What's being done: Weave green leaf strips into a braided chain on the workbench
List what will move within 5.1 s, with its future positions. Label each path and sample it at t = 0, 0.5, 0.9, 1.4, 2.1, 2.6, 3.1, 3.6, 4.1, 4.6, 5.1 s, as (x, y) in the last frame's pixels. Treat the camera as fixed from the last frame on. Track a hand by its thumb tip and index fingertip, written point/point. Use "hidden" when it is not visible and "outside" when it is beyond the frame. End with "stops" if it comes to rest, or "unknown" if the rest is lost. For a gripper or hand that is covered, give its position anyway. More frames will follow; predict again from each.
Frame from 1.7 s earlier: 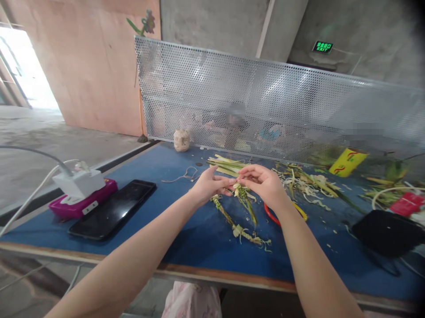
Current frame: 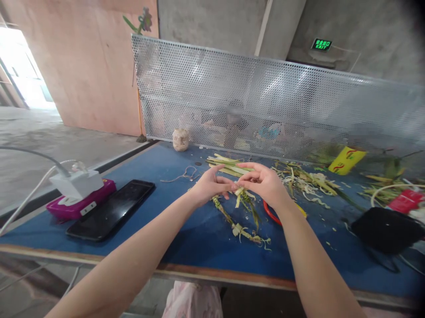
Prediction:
braided green leaf chain: (245, 198) (243, 204) (243, 197) (240, 194) (233, 189) (232, 188) (235, 185) stops
left hand: (239, 188)/(225, 165) (239, 191)/(228, 167) (237, 187)/(225, 164) (235, 183)/(222, 161) (231, 178)/(213, 146) (229, 177)/(204, 143) (230, 176)/(208, 140) (235, 176)/(207, 137) stops
right hand: (239, 183)/(238, 167) (239, 186)/(234, 172) (237, 180)/(238, 166) (238, 181)/(235, 165) (238, 178)/(231, 164) (236, 179)/(231, 165) (236, 177)/(233, 163) (240, 177)/(237, 159) (241, 175)/(235, 164) (243, 174)/(232, 168) (245, 175)/(236, 166)

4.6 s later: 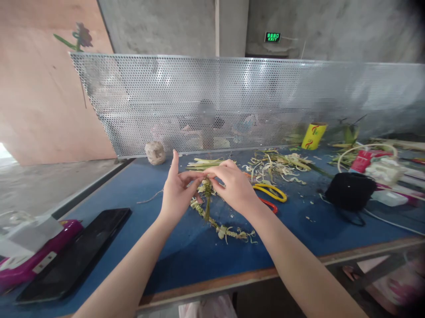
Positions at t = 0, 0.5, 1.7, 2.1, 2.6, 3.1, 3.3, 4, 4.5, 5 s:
left hand: (204, 180)/(173, 152) (204, 181)/(171, 151) (206, 182)/(176, 151) (202, 177)/(188, 161) (201, 182)/(197, 166) (204, 193)/(210, 165) (205, 194)/(207, 162) (205, 183)/(190, 159) (204, 182)/(191, 168) (200, 182)/(181, 158)
right hand: (214, 178)/(203, 175) (217, 177)/(206, 171) (211, 183)/(208, 181) (210, 183)/(208, 168) (216, 180)/(210, 179) (218, 184)/(211, 183) (220, 184)/(214, 185) (217, 183)/(214, 182) (212, 184)/(211, 183) (210, 188)/(200, 180)

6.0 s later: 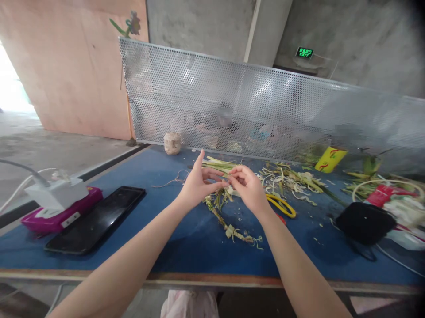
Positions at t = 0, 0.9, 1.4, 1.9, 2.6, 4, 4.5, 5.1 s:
left hand: (227, 183)/(202, 151) (223, 180)/(204, 146) (226, 180)/(205, 153) (227, 182)/(205, 153) (222, 182)/(206, 156) (217, 185)/(213, 157) (217, 184)/(216, 155) (228, 188)/(225, 151)
right hand: (229, 178)/(231, 176) (230, 178)/(230, 176) (229, 180)/(226, 179) (226, 180)/(223, 174) (227, 180)/(219, 178) (226, 182)/(222, 182) (224, 182)/(226, 176) (228, 187)/(228, 171)

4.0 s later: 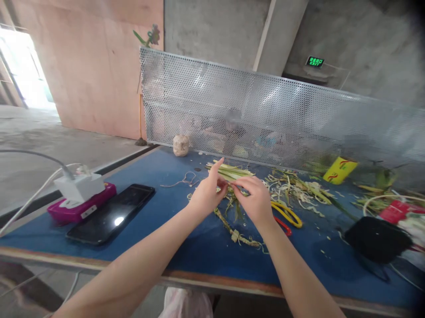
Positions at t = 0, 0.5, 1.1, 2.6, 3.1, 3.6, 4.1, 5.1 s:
left hand: (225, 188)/(222, 160) (225, 186)/(225, 159) (236, 191)/(235, 155) (232, 187)/(226, 148) (232, 182)/(213, 157) (234, 183)/(221, 152) (235, 187)/(223, 160) (229, 190)/(212, 162)
right hand: (234, 185)/(230, 185) (232, 186)/(233, 180) (236, 190)/(236, 175) (232, 192)/(232, 181) (234, 188)/(232, 185) (231, 188)/(235, 187) (235, 183)/(238, 179) (233, 192)/(229, 181)

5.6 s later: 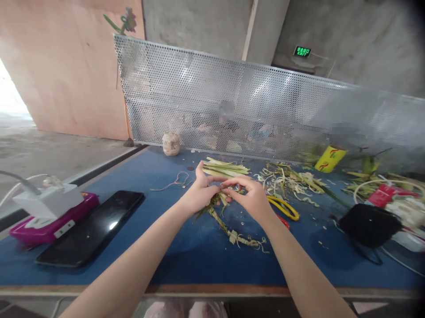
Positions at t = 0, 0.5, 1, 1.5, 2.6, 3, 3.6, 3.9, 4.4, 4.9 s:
braided green leaf chain: (218, 199) (224, 194) (227, 194) (227, 194) (228, 193) (225, 194) (227, 193) stops
left hand: (223, 189)/(201, 161) (222, 185)/(203, 155) (225, 184)/(209, 152) (223, 186)/(215, 157) (224, 185)/(211, 156) (225, 183)/(207, 156) (227, 183)/(207, 148) (227, 183)/(204, 147) (224, 183)/(211, 146) (225, 184)/(218, 150)
right hand: (227, 189)/(223, 187) (226, 187)/(226, 179) (228, 183)/(232, 181) (229, 182)/(227, 180) (230, 182)/(234, 181) (230, 181)/(235, 179) (231, 181)/(229, 178) (231, 179)/(229, 177) (230, 181)/(229, 180) (230, 181)/(229, 181)

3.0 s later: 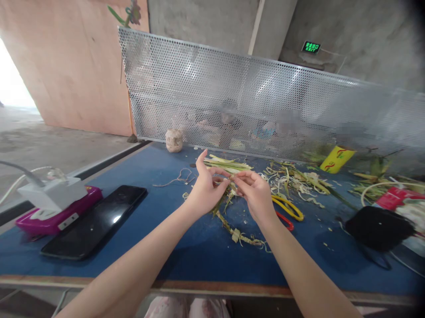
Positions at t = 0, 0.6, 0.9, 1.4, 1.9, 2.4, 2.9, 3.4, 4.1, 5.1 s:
left hand: (229, 181)/(211, 153) (231, 180)/(211, 144) (231, 181)/(209, 144) (228, 180)/(216, 143) (229, 181)/(223, 147) (229, 185)/(236, 155) (230, 184)/(215, 158) (229, 182)/(216, 158) (230, 187)/(224, 156) (233, 178)/(219, 150)

